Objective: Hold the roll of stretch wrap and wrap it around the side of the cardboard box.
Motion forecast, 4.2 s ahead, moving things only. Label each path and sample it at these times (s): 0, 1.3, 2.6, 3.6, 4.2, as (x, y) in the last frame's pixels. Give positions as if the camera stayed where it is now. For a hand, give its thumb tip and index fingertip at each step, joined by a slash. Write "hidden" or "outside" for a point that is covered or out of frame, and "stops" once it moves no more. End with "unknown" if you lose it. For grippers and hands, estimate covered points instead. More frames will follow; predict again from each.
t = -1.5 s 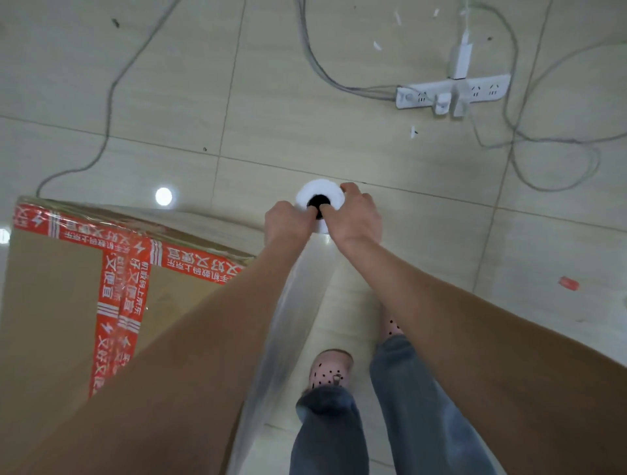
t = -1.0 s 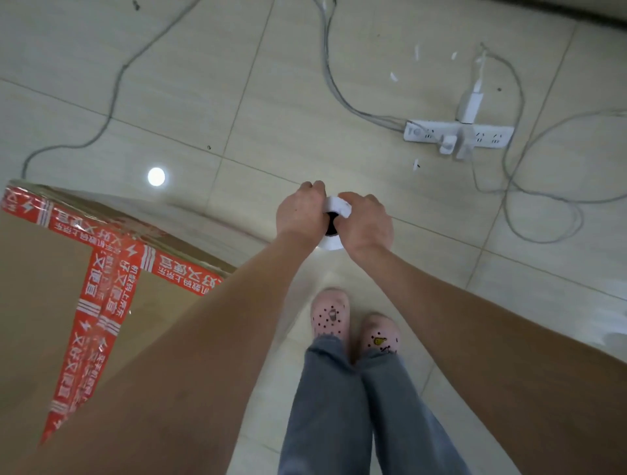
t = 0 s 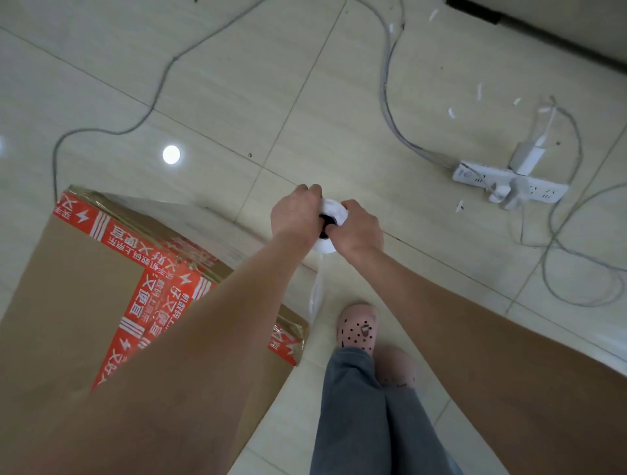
roll of clear stretch wrap: (327, 224) (261, 157) (177, 133) (148, 127) (136, 143)
left hand: (313, 210)/(312, 201) (250, 158)/(239, 162) (173, 141)/(168, 154) (132, 128)/(129, 130) (118, 144)/(116, 138)
right hand: (331, 225)/(336, 214) (269, 145)/(270, 127) (173, 126)/(195, 118) (145, 113)/(149, 112) (128, 139)/(140, 133)

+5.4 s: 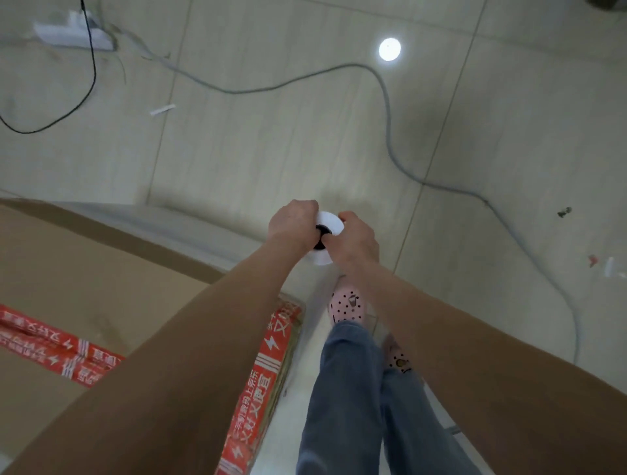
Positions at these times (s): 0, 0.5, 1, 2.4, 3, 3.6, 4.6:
roll of clear stretch wrap: (323, 236) (294, 197) (296, 196) (240, 144) (169, 141) (166, 127) (112, 117)
left hand: (310, 224)/(309, 217) (289, 197)/(272, 206) (281, 180)/(280, 170) (222, 145)/(215, 140) (165, 145)/(151, 152) (147, 128)/(145, 124) (96, 123)/(94, 122)
right hand: (327, 234)/(336, 218) (301, 192)/(312, 172) (302, 184)/(302, 175) (239, 122)/(230, 120) (166, 123)/(152, 110) (161, 115)/(164, 116) (102, 104)/(104, 107)

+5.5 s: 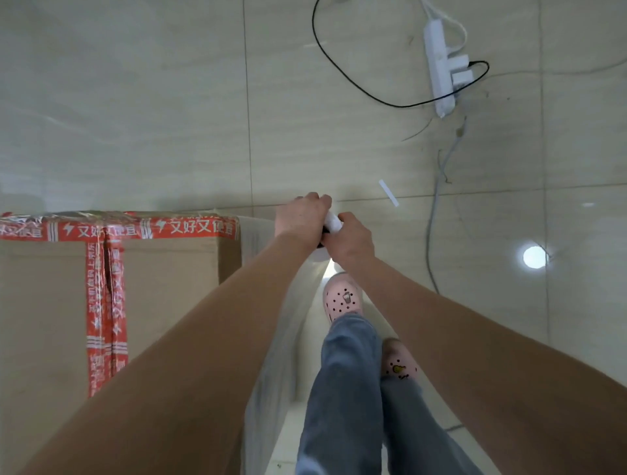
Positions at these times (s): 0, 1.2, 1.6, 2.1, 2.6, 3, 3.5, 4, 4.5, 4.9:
roll of clear stretch wrap: (324, 233) (259, 164) (225, 147) (195, 143) (181, 126) (156, 118) (158, 106) (126, 116) (118, 118) (84, 160)
left hand: (313, 223)/(319, 205) (247, 154)/(255, 147) (211, 144)/(210, 142) (182, 144)/(179, 145) (170, 125)/(165, 128) (153, 123)/(146, 138) (142, 105)/(140, 107) (120, 122)/(114, 136) (106, 126)/(102, 130) (79, 169)/(75, 179)
right hand: (324, 234)/(333, 226) (258, 158)/(261, 149) (224, 136)/(236, 136) (196, 127)/(193, 117) (170, 101)/(160, 104) (154, 99)/(151, 93) (151, 85)/(149, 89) (122, 104)/(132, 97) (113, 107)/(116, 104) (77, 147)/(76, 145)

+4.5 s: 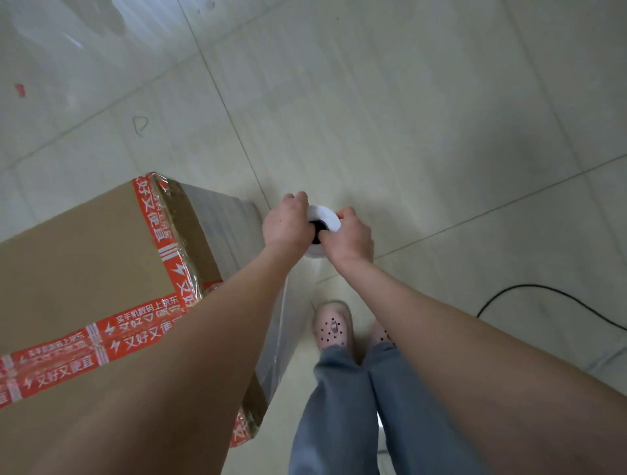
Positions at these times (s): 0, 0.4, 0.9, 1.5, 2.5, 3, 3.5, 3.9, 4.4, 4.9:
roll of clear stretch wrap: (318, 231) (260, 206) (256, 193) (246, 174) (210, 129) (201, 118) (135, 135) (142, 122) (90, 147) (84, 137)
left hand: (305, 220)/(300, 210) (249, 203)/(238, 199) (245, 183)/(242, 172) (228, 162)/(229, 156) (191, 123)/(188, 118) (182, 115)/(176, 115) (125, 141)/(116, 141) (125, 128)/(119, 122) (84, 147)/(93, 170) (67, 146)/(67, 139)
right hand: (325, 231)/(332, 222) (269, 201)/(273, 187) (261, 188)/(262, 175) (245, 172)/(251, 167) (212, 118)/(215, 110) (203, 97)/(192, 93) (133, 112)/(130, 112) (138, 114)/(146, 106) (82, 132)/(92, 120) (74, 139)/(92, 134)

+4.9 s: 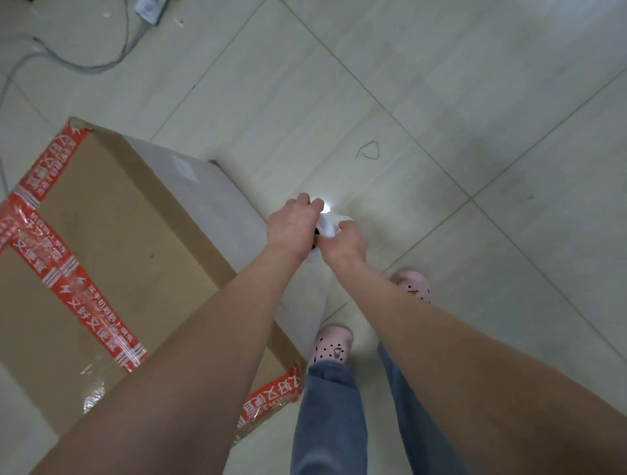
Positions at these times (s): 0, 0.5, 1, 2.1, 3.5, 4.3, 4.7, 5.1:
roll of clear stretch wrap: (320, 233) (302, 222) (266, 174) (216, 140) (158, 92) (109, 90) (88, 102) (59, 124)
left hand: (304, 224)/(313, 206) (286, 212)/(285, 203) (256, 176)/(242, 177) (203, 141)/(192, 135) (138, 85)/(141, 85) (92, 90)/(93, 84) (79, 108)/(77, 113) (59, 129)/(68, 151)
right hand: (313, 233)/(329, 230) (308, 220)/(315, 204) (272, 169)/(282, 158) (215, 130)/(223, 121) (156, 78)/(159, 73) (98, 83)/(111, 72) (76, 85)/(78, 82) (41, 109)/(60, 105)

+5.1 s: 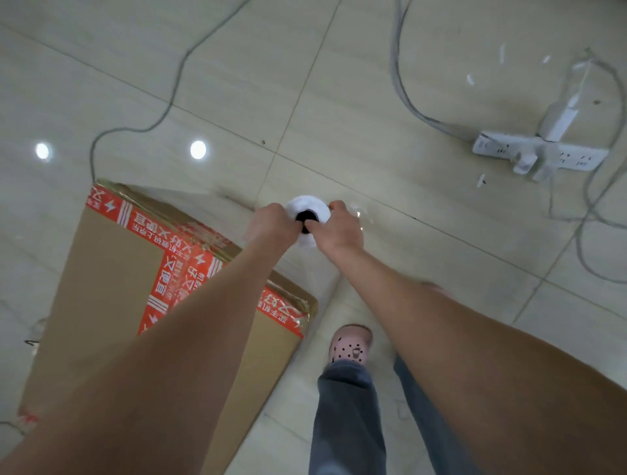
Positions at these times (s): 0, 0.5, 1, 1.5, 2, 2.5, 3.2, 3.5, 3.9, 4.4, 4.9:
roll of clear stretch wrap: (307, 220) (313, 228) (261, 196) (260, 193) (239, 175) (216, 153) (185, 141) (164, 150) (166, 147) (132, 149) (130, 150)
left hand: (301, 219)/(285, 228) (299, 219)/(302, 206) (258, 194)/(248, 204) (244, 181)/(247, 171) (224, 170)/(218, 169) (203, 154)/(197, 156) (170, 141)/(167, 143) (151, 152)/(146, 161) (147, 141)/(147, 138) (123, 153)/(120, 163) (110, 152)/(116, 152)
right hand: (312, 217)/(328, 207) (311, 225)/(323, 214) (265, 188)/(278, 166) (253, 192)/(265, 180) (239, 166)/(243, 153) (216, 147)/(226, 139) (184, 131)/(183, 126) (157, 144)/(176, 132) (161, 140)/(164, 139) (122, 148)/(151, 134) (128, 150)/(139, 143)

